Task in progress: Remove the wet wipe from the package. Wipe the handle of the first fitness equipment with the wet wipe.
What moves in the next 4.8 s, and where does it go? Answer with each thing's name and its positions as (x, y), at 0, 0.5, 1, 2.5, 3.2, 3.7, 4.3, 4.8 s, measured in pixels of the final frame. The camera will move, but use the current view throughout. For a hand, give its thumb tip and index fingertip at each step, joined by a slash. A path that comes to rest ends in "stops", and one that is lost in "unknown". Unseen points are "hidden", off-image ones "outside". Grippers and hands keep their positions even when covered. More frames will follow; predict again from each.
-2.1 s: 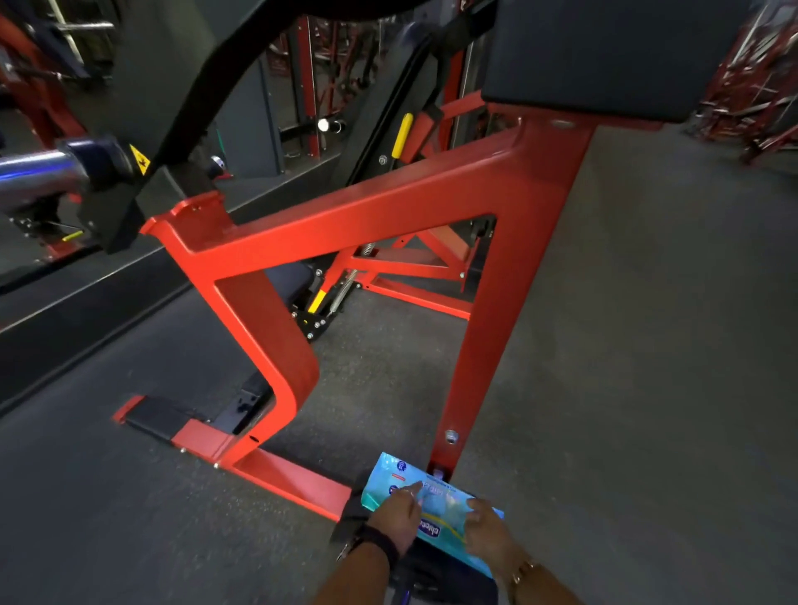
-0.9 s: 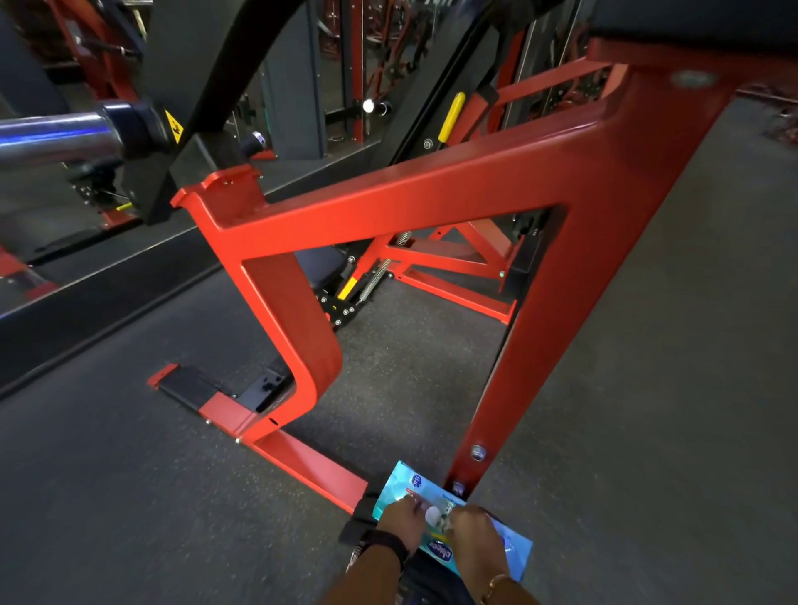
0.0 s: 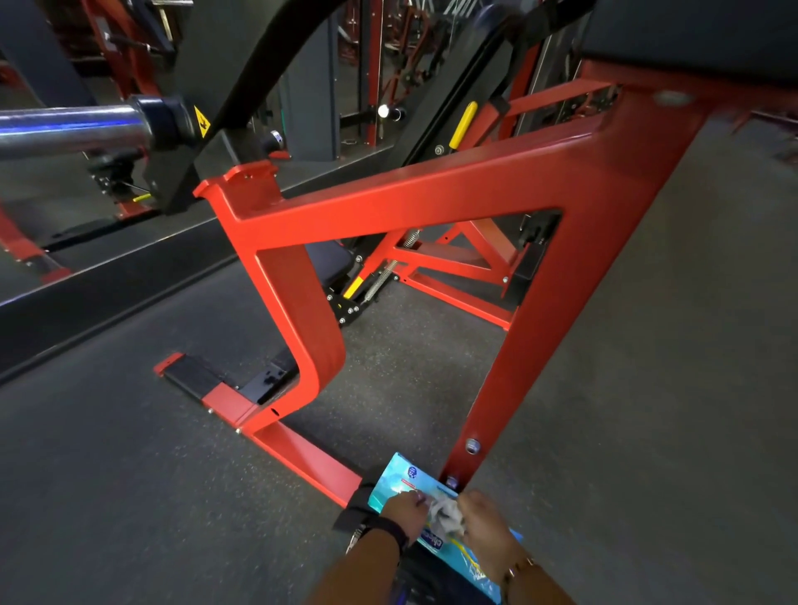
white wet wipe: (445, 515) (451, 523) (458, 528) (458, 527) outside outside outside outside
left hand: (424, 497)/(427, 495) (427, 501)/(425, 504) (426, 501)/(425, 504) (434, 520)/(448, 503) (177, 587)/(225, 588) outside outside outside
right hand: (462, 508)/(456, 515) (471, 508)/(466, 512) (476, 513)/(471, 515) (478, 521)/(470, 509) outside outside outside outside

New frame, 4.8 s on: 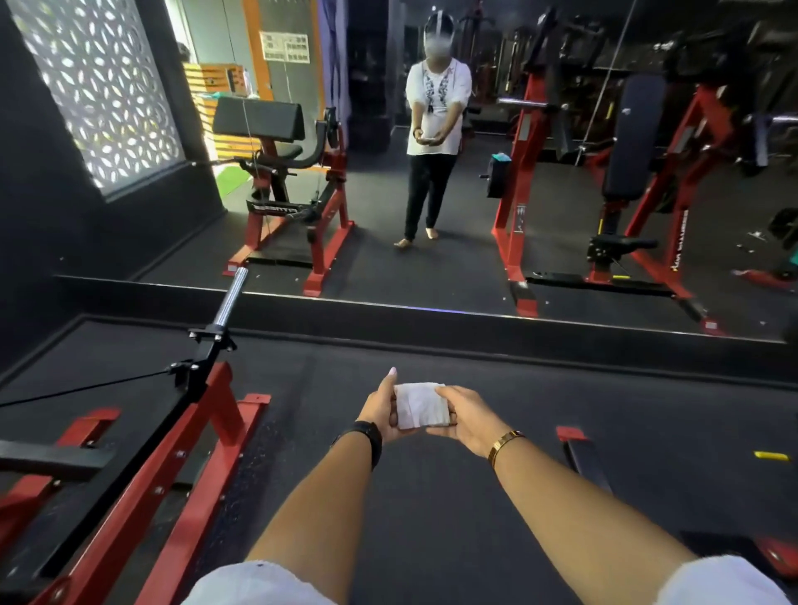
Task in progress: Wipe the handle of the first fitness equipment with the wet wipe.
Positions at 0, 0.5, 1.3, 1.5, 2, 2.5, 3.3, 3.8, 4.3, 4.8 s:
white wet wipe: (421, 405) (364, 281) (304, 203) (272, 201) (174, 192) (92, 214) (122, 263) (97, 265) (6, 268) outside
left hand: (396, 370)/(416, 394) (338, 253)/(358, 269) (275, 188)/(294, 198) (242, 187)/(261, 196) (139, 182)/(162, 191) (58, 213)/(76, 220) (122, 262)/(114, 268) (101, 259)/(91, 270) outside outside
right hand: (437, 390)/(431, 394) (375, 261)/(369, 272) (307, 184)/(304, 199) (273, 182)/(272, 196) (172, 176)/(173, 188) (70, 196)/(83, 212) (86, 258)/(111, 266) (59, 260)/(86, 271) outside outside

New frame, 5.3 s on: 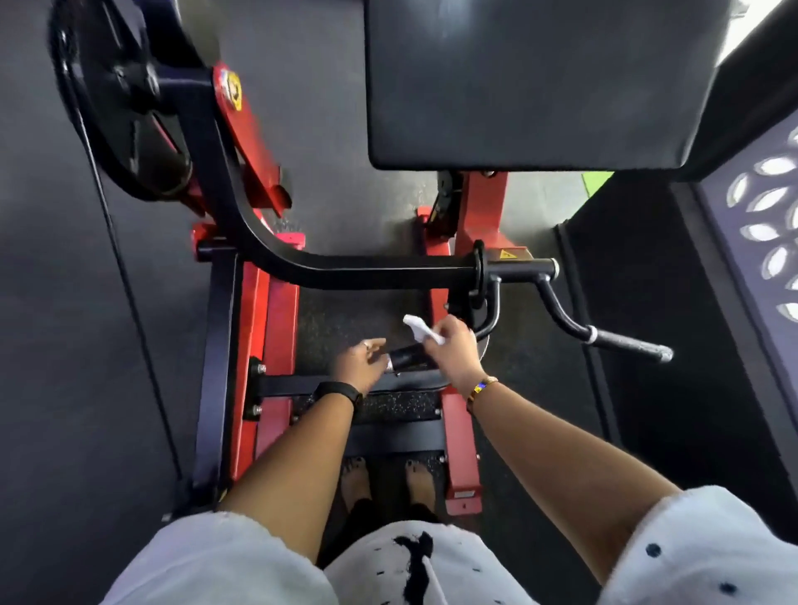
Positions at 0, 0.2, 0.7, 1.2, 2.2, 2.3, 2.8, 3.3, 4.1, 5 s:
white wet wipe: (421, 329) (400, 346) (427, 336) (444, 330) (429, 337) (419, 343) (411, 350) (411, 350) (370, 372) (430, 354)
left hand: (387, 359)/(385, 345) (393, 370)/(389, 360) (394, 366)/(389, 348) (386, 367)/(398, 335) (398, 392)/(398, 342) (397, 393)/(399, 342) (397, 391)/(398, 342) (394, 391)/(397, 342) (335, 346)/(368, 360) (387, 353)/(381, 332)
right hand: (425, 342)/(430, 338) (423, 360)/(412, 351) (444, 349)/(431, 324) (450, 356)/(433, 325) (429, 366)/(425, 334) (430, 375)/(417, 343) (425, 367)/(417, 340) (416, 356)/(411, 345) (373, 371)/(371, 362) (458, 356)/(429, 349)

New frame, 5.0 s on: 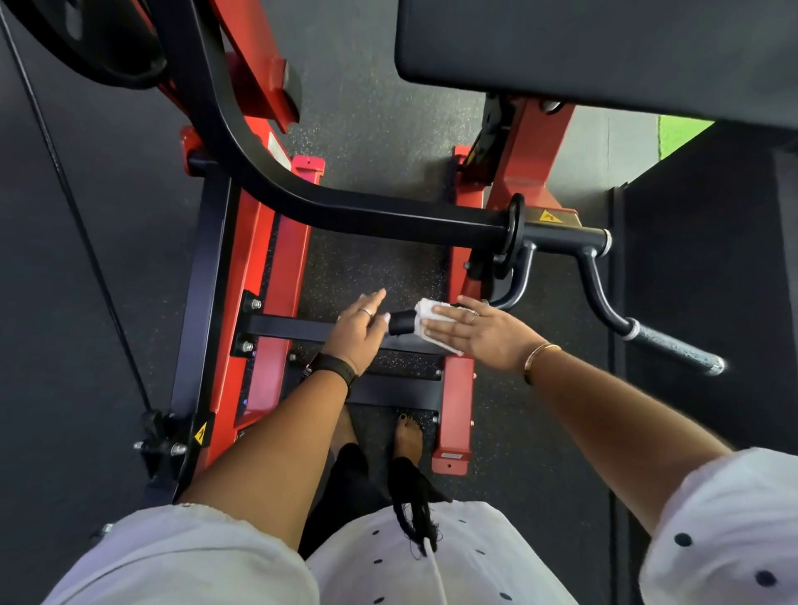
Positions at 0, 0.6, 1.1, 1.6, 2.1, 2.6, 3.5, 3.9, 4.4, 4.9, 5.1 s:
white wet wipe: (434, 323) (478, 307) (469, 316) (441, 323) (457, 304) (463, 308) (475, 314) (432, 316) (491, 329) (421, 341) (418, 343)
left hand: (384, 315)/(382, 290) (393, 352)/(397, 298) (396, 355)/(398, 297) (391, 360)/(396, 297) (409, 340)/(393, 301) (325, 299)/(348, 313) (415, 334)/(414, 294) (409, 360)/(412, 301) (406, 364)/(412, 302) (389, 353)/(412, 301) (397, 348)/(412, 300)
right hand: (467, 332)/(434, 317) (506, 330)/(477, 296) (490, 347)/(463, 313) (467, 357)/(435, 337) (459, 303)/(461, 311) (367, 326)/(373, 319) (504, 331)/(481, 325) (439, 319)/(433, 290) (495, 346)/(494, 327) (419, 343)/(416, 329) (414, 348)/(404, 337)

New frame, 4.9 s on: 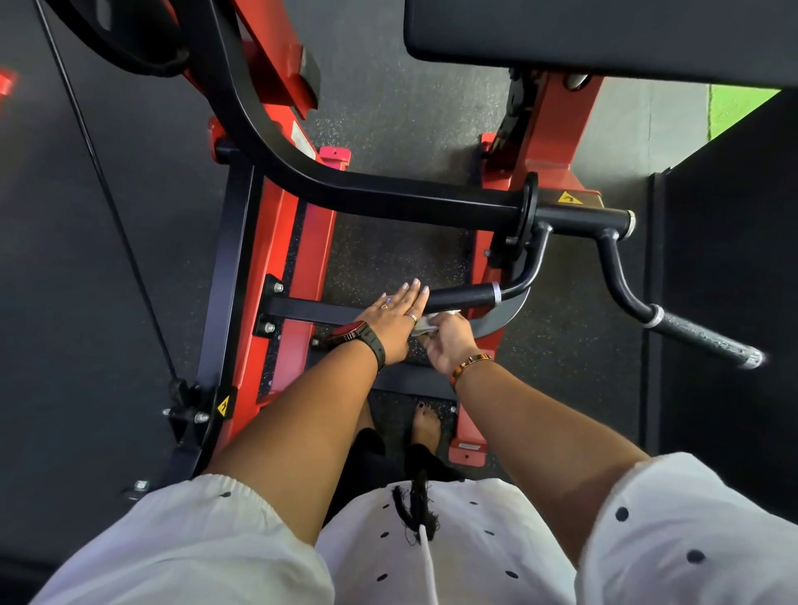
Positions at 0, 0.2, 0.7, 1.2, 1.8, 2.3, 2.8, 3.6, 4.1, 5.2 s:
white wet wipe: (430, 323) (426, 324) (403, 298) (407, 308) (446, 296) (459, 299) (479, 291) (416, 297) (433, 298) (499, 305)
left hand: (397, 334)/(422, 283) (406, 329)/(421, 282) (361, 277)/(388, 292) (352, 270)/(386, 291) (400, 325)/(406, 277) (402, 337)/(407, 279) (403, 336)/(406, 279) (396, 330)/(405, 279) (396, 332)/(407, 280) (486, 268)/(489, 291)
right hand: (428, 325)/(426, 311) (422, 329)/(412, 318) (429, 318)/(407, 295) (432, 325)/(411, 303) (467, 303)/(456, 275) (483, 316)/(466, 282) (496, 306)/(490, 280) (428, 311)/(419, 284) (464, 316)/(447, 291) (511, 300)/(512, 298)

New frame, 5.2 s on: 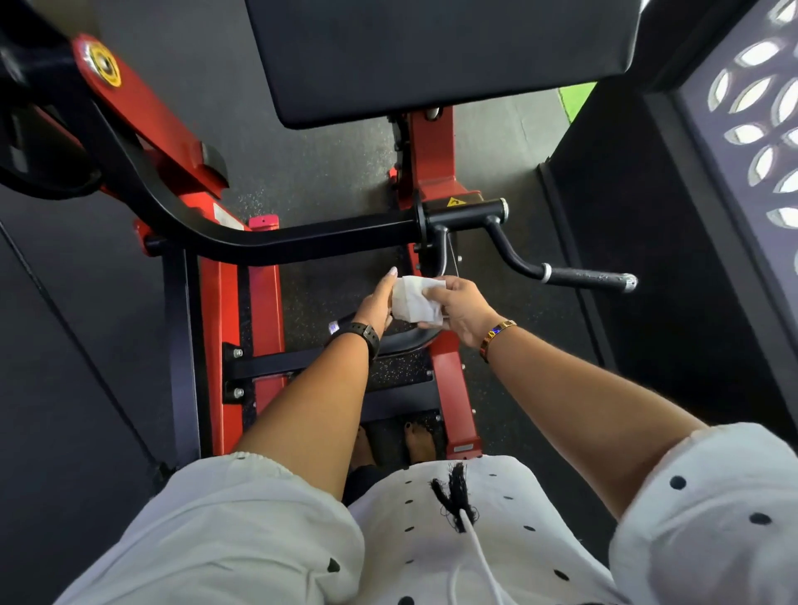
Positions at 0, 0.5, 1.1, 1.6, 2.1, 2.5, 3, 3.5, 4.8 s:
white wet wipe: (416, 299) (440, 294) (470, 308) (510, 301) (574, 290) (587, 288) (579, 272) (591, 246) (595, 266)
left hand: (396, 273)/(409, 291) (428, 284)/(431, 284) (457, 294)/(462, 290) (496, 285)/(500, 287) (560, 281)/(568, 278) (567, 277)/(574, 275) (557, 264)/(563, 261) (551, 277)/(546, 248) (550, 277)/(549, 258)
right hand: (423, 292)/(423, 290) (454, 289)/(448, 287) (487, 304)/(481, 300) (529, 298)/(522, 294) (598, 282)/(585, 278) (604, 285)/(597, 280) (591, 273)/(594, 261) (605, 266)/(601, 256) (606, 292)/(595, 260)

